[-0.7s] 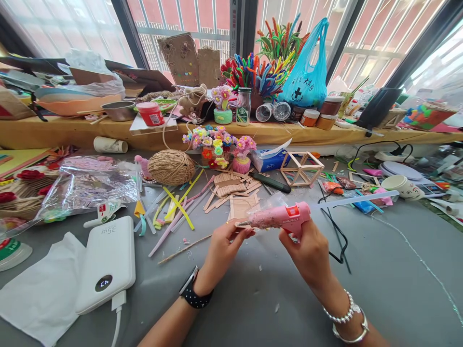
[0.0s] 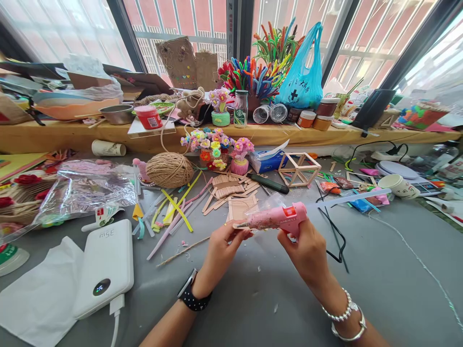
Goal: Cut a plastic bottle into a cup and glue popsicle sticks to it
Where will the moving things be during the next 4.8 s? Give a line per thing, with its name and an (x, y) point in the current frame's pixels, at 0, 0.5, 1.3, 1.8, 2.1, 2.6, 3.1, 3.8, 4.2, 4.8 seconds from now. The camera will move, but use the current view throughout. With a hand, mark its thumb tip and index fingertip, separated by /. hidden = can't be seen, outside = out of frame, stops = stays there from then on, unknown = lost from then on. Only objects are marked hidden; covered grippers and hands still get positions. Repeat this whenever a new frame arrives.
right hand: (286, 227)/(287, 220) (288, 227)/(289, 220) (288, 226)/(289, 220) (289, 226)/(290, 219) (289, 225)/(289, 220) (289, 225)/(290, 220) (290, 225)/(290, 223) (293, 224)/(293, 223) (294, 223)/(297, 227) (295, 222)/(298, 227)

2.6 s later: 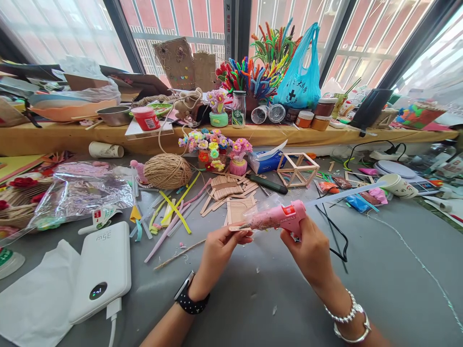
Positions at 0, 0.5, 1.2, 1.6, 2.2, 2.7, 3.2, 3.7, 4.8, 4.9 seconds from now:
pink hot glue gun: (285, 216) (285, 216) (287, 215) (289, 213) (289, 212) (289, 213) (290, 212) stops
right hand: (288, 226)/(288, 221) (289, 226)/(288, 224) (291, 225)/(291, 224) (293, 224)/(295, 228) (294, 223)/(297, 228) (294, 223)/(297, 226) (295, 224)/(297, 227) (296, 223)/(299, 229) (299, 222)/(300, 226) (299, 221)/(300, 226)

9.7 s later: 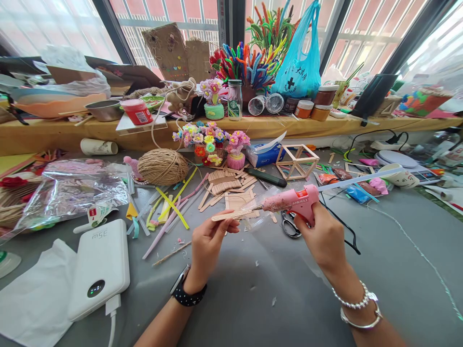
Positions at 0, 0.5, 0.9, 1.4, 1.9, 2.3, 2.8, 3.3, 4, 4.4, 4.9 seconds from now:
pink hot glue gun: (298, 200) (298, 200) (299, 200) (335, 187) (319, 197) (317, 197) (324, 198) stops
wooden popsicle stick: (234, 216) (234, 215) (232, 216) (233, 215) (234, 215) (235, 217) (244, 226) (245, 226) (248, 228) stops
left hand: (230, 220)/(233, 213) (228, 219)/(232, 213) (227, 219)/(231, 212) (230, 218)/(232, 212) (230, 219)/(232, 212) (230, 222)/(234, 216) (238, 228)/(244, 225) (240, 228)/(245, 227) (243, 231)/(249, 228) (243, 232)/(249, 227) (243, 232)/(247, 224)
right hand: (301, 213)/(302, 212) (302, 213)/(302, 211) (301, 212)/(302, 212) (323, 197)/(336, 205) (316, 200)/(325, 203) (308, 195)/(319, 189) (265, 235)/(262, 227) (264, 240)/(265, 226) (266, 237)/(265, 231) stops

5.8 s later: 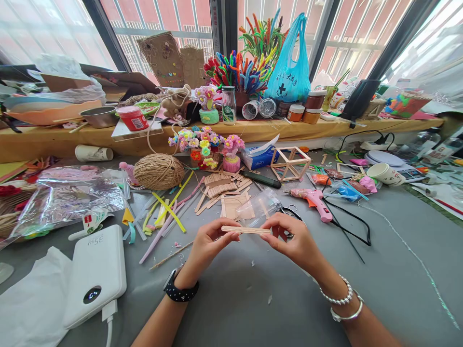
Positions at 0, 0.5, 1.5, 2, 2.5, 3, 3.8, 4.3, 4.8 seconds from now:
wooden popsicle stick: (247, 229) (249, 231) (252, 231) (254, 231) (257, 219) (242, 215) (252, 221) stops
left hand: (238, 232)/(240, 229) (242, 236)/(243, 231) (244, 239)/(245, 235) (249, 239)/(248, 241) (243, 234)/(244, 237) (235, 230)/(240, 236) (242, 233)/(246, 241) (243, 235)/(246, 243) (244, 237)/(245, 247)
right hand: (263, 236)/(262, 233) (265, 234)/(264, 232) (266, 232)/(266, 230) (266, 230)/(266, 229) (283, 213)/(275, 210) (303, 207)/(305, 208) (265, 231)/(247, 235) (265, 238)/(244, 245) (266, 240)/(246, 250)

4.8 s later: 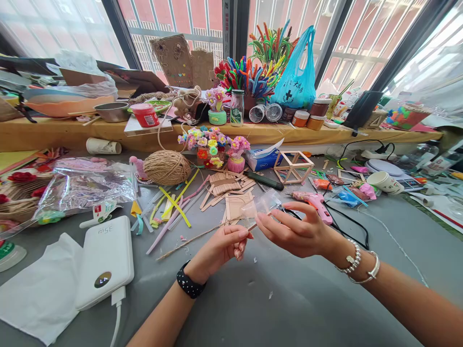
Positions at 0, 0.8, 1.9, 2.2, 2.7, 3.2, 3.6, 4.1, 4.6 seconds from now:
wooden popsicle stick: (260, 220) (256, 216) (262, 220) (259, 219) (260, 221) (261, 221) (259, 221) (272, 207) (268, 203)
left hand: (249, 232)/(250, 242) (246, 227)/(250, 236) (252, 231)/(253, 236) (251, 229)/(251, 231) (253, 231)/(252, 233) (254, 231)/(252, 233) (254, 232)/(253, 228) (253, 230)/(239, 201) (249, 221)/(234, 198)
right hand: (270, 236)/(253, 243) (275, 219)/(268, 214) (280, 209)/(275, 220) (276, 212)/(273, 211) (274, 215)/(272, 216) (274, 214)/(272, 215) (276, 212)/(273, 213) (293, 201)/(289, 198) (290, 193)/(286, 193)

